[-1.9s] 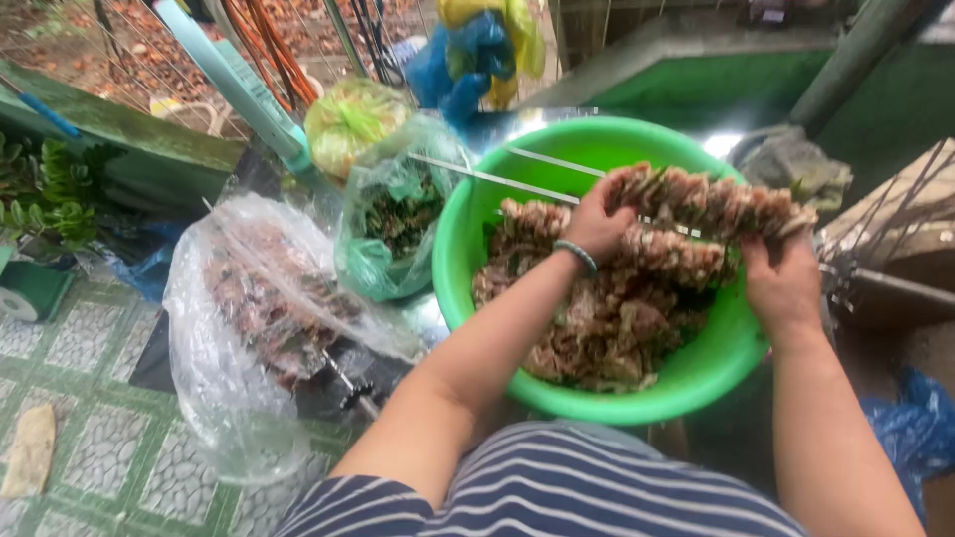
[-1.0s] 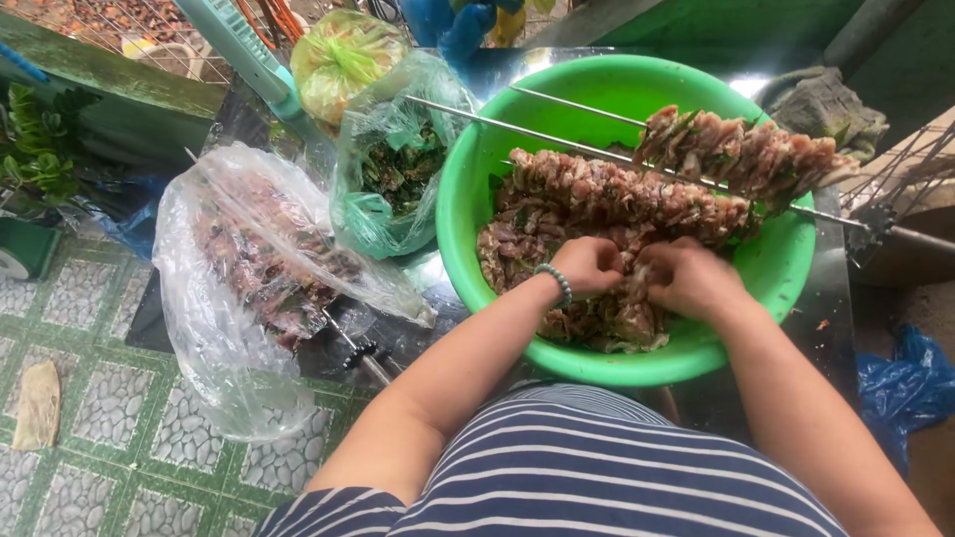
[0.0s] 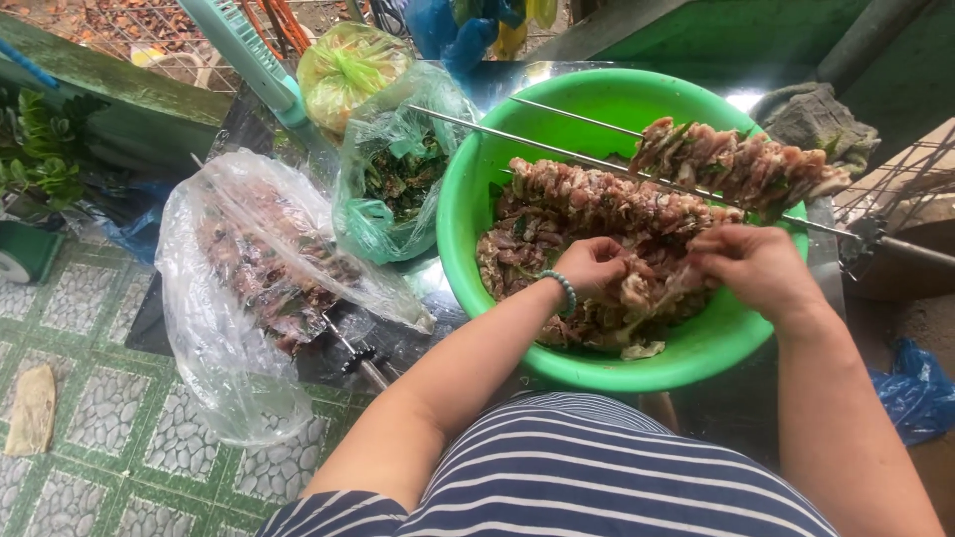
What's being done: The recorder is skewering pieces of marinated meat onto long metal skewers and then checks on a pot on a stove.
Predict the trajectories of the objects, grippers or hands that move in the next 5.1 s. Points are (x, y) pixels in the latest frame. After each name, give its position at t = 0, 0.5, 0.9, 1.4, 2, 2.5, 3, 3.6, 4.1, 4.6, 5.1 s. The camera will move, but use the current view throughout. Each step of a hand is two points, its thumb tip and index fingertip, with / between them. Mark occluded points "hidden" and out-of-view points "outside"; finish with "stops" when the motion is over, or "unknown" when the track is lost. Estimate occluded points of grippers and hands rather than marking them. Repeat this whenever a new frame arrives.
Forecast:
slice of marinated meat: (657, 288) (696, 236) (667, 258) (646, 250) (649, 246) (637, 254) (646, 229) (648, 247) (655, 248) (638, 246) (634, 227)
left hand: (626, 263)/(626, 262) (616, 251)/(617, 246) (629, 263)/(620, 243) (633, 266)/(635, 260) (644, 269)/(640, 254) (626, 248)/(632, 249) (621, 249)/(627, 239) (619, 243)/(623, 236) (621, 248)/(625, 240) (632, 244)/(639, 243) (627, 237)/(635, 224)
right hand: (695, 266)/(691, 253) (742, 206)/(737, 189) (686, 248)/(682, 234) (650, 258)/(645, 246) (656, 239)/(652, 236) (653, 266)/(640, 246) (660, 225)/(672, 216) (682, 248)/(677, 208) (672, 259)/(667, 234) (645, 260)/(637, 223) (681, 248)/(697, 207)

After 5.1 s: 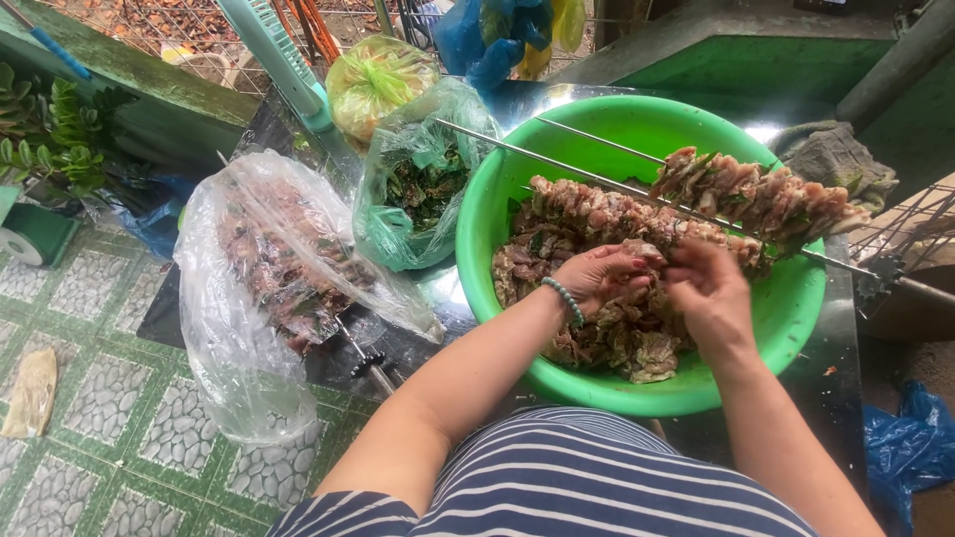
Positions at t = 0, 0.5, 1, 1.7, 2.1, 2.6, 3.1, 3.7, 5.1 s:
multi-prong metal rotisserie skewer loaded with meat: (700, 216) (700, 216) (700, 216) (659, 234) (658, 227) (661, 221) (674, 213) (688, 208) (688, 208)
slice of marinated meat: (640, 252) (623, 243) (497, 160) (509, 140) (515, 139) (544, 143) (624, 168) (622, 154) hidden
left hand: (635, 260)/(644, 249) (616, 252)/(615, 237) (519, 162)/(502, 151) (523, 149)/(512, 128) (529, 145)/(520, 126) (562, 145)/(562, 128) (608, 193)/(606, 151) (614, 279)/(616, 267) (626, 266)/(631, 269)
right hand: (688, 277)/(707, 240) (645, 309)/(642, 299) (739, 269)/(754, 254) (758, 262)/(783, 228) (758, 254)/(782, 229) (764, 251)/(787, 227) (757, 244)/(786, 218) (790, 258)/(821, 237) (644, 279)/(636, 264)

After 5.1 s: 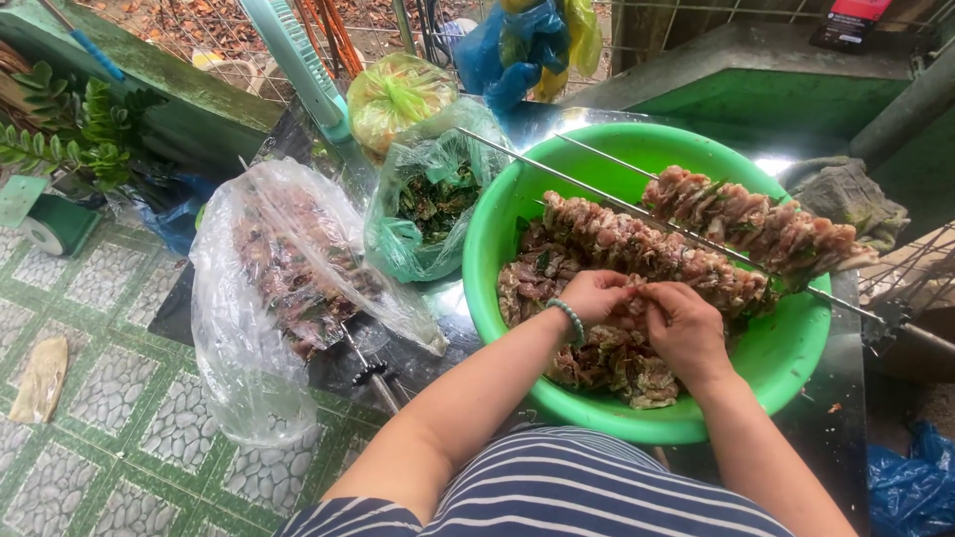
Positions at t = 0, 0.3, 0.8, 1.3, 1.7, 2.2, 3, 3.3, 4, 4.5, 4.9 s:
multi-prong metal rotisserie skewer loaded with meat: (700, 239) (700, 239) (700, 239) (683, 248) (680, 247) (682, 240) (693, 241) (693, 238) (694, 237) (695, 239) (699, 245)
small piece of marinated meat: (634, 289) (643, 290) (600, 271) (533, 223) (524, 208) (528, 202) (537, 206) (535, 198) (547, 206) (549, 204) (542, 214)
left hand: (634, 287)/(638, 290) (633, 289)/(644, 277) (601, 262)/(601, 261) (530, 217)/(531, 216) (528, 206)/(519, 193) (522, 208)/(528, 190) (533, 206)/(522, 202) (529, 199)/(536, 189) (534, 208)/(539, 199) (537, 197)/(540, 197) (528, 207)/(541, 202)
right hand: (650, 302)/(643, 286) (664, 293)/(665, 269) (741, 285)/(730, 273) (800, 274)/(828, 266) (804, 271)/(821, 271) (811, 270)/(823, 271) (829, 268)/(835, 263) (826, 274)/(829, 282) (832, 268)/(828, 268) (827, 265)/(822, 282) (829, 272)/(830, 276)

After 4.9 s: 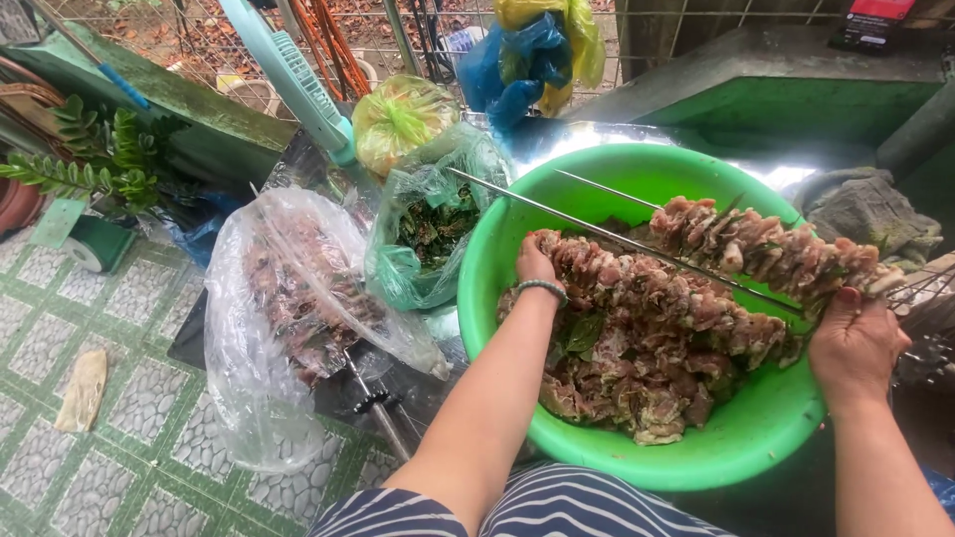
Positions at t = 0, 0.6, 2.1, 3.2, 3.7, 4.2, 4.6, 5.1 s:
green leaf: hidden hidden (695, 286) (641, 334) (635, 338) (626, 333) (628, 304) (620, 303)
left hand: (527, 234)/(540, 228) (535, 226)/(554, 227) (599, 312)/(595, 303) (622, 331)/(639, 318) (625, 318)/(636, 311) (622, 318)/(631, 311) (631, 309)/(630, 302) (621, 313)/(611, 296)
right hand: (843, 293)/(844, 296) (847, 285)/(841, 293) (721, 286)/(731, 278) (660, 325)/(664, 316) (669, 338)/(651, 325) (671, 336)/(665, 325) (641, 334)/(631, 314) (659, 388)/(639, 370)

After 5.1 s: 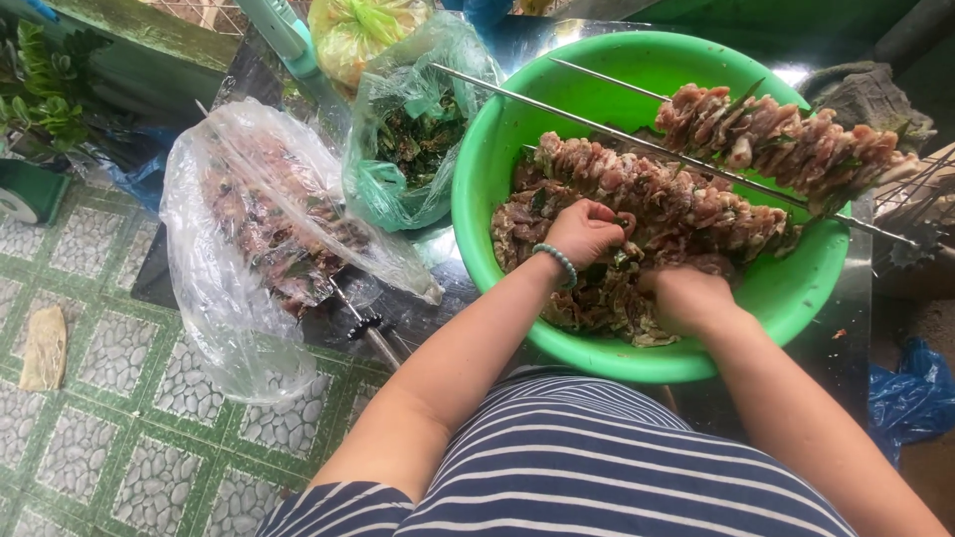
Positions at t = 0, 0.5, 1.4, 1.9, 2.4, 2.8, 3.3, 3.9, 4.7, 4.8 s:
fatty slice of marinated meat: (651, 283) (665, 287) (654, 240) (642, 241) (643, 232) (657, 251) (622, 207) (587, 205) (627, 210) (574, 186)
left hand: (623, 234)/(612, 217) (622, 239)/(622, 220) (648, 246)/(647, 237) (639, 239)/(637, 225) (646, 234)/(649, 216) (654, 250)/(652, 236) (629, 202)/(622, 191) (611, 211)/(600, 195) (616, 214)/(616, 199) (589, 182)/(583, 167)
right hand: (661, 307)/(641, 291) (706, 258)/(702, 259) (673, 225)/(681, 219) (671, 248)/(673, 237) (687, 239)/(689, 197) (679, 240)/(687, 220) (683, 224)/(713, 155) (630, 268)/(631, 258) (678, 224)/(678, 202) (773, 210)/(779, 192)

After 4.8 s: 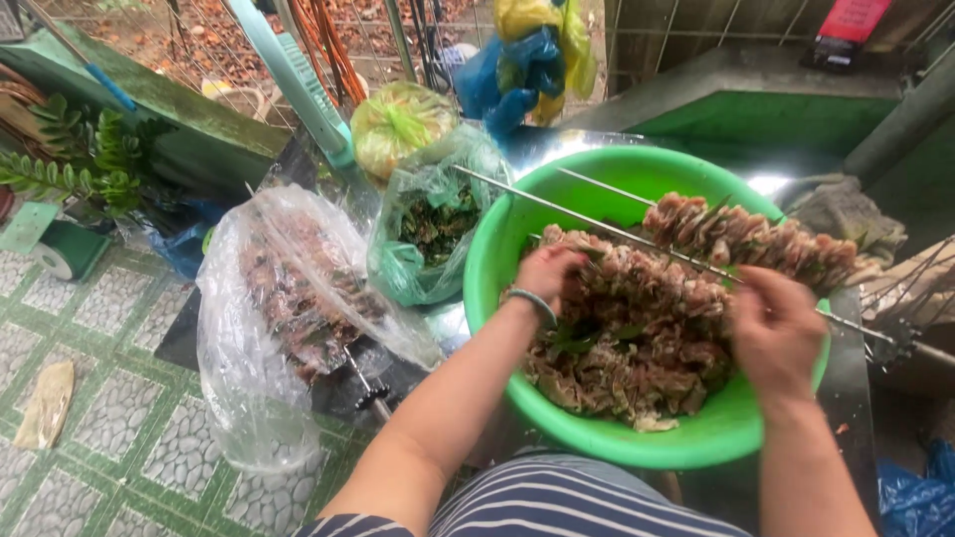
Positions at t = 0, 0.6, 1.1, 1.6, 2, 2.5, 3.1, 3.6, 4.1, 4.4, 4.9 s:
multi-prong metal rotisserie skewer loaded with meat: (698, 264) (701, 268) (700, 260) (718, 235) (730, 260) stops
fatty slice of marinated meat: (575, 258) (543, 161) (560, 158) (694, 194) stops
broad slice of marinated meat: hidden hidden hidden hidden (692, 328) (699, 326) (659, 362) (665, 329) (672, 323) (679, 317) (656, 305)
left hand: (580, 256)/(575, 243) (540, 168)/(534, 160) (546, 167)/(541, 161) (615, 189)/(591, 156) (596, 259)/(596, 248) (656, 329)/(653, 313) (656, 336)/(649, 325) (640, 322)/(648, 315) (655, 330)/(663, 317) (656, 322)/(660, 316) (648, 321)/(651, 317)
right hand: (744, 285)/(747, 270) (786, 298)/(842, 265) (780, 287)/(808, 262) (791, 282)/(860, 251) (701, 333)/(706, 312) (732, 314)/(745, 307) (674, 346)/(669, 347) (688, 322)/(683, 313) (682, 337)/(678, 304) (686, 324)/(698, 295) (669, 321)/(677, 280)

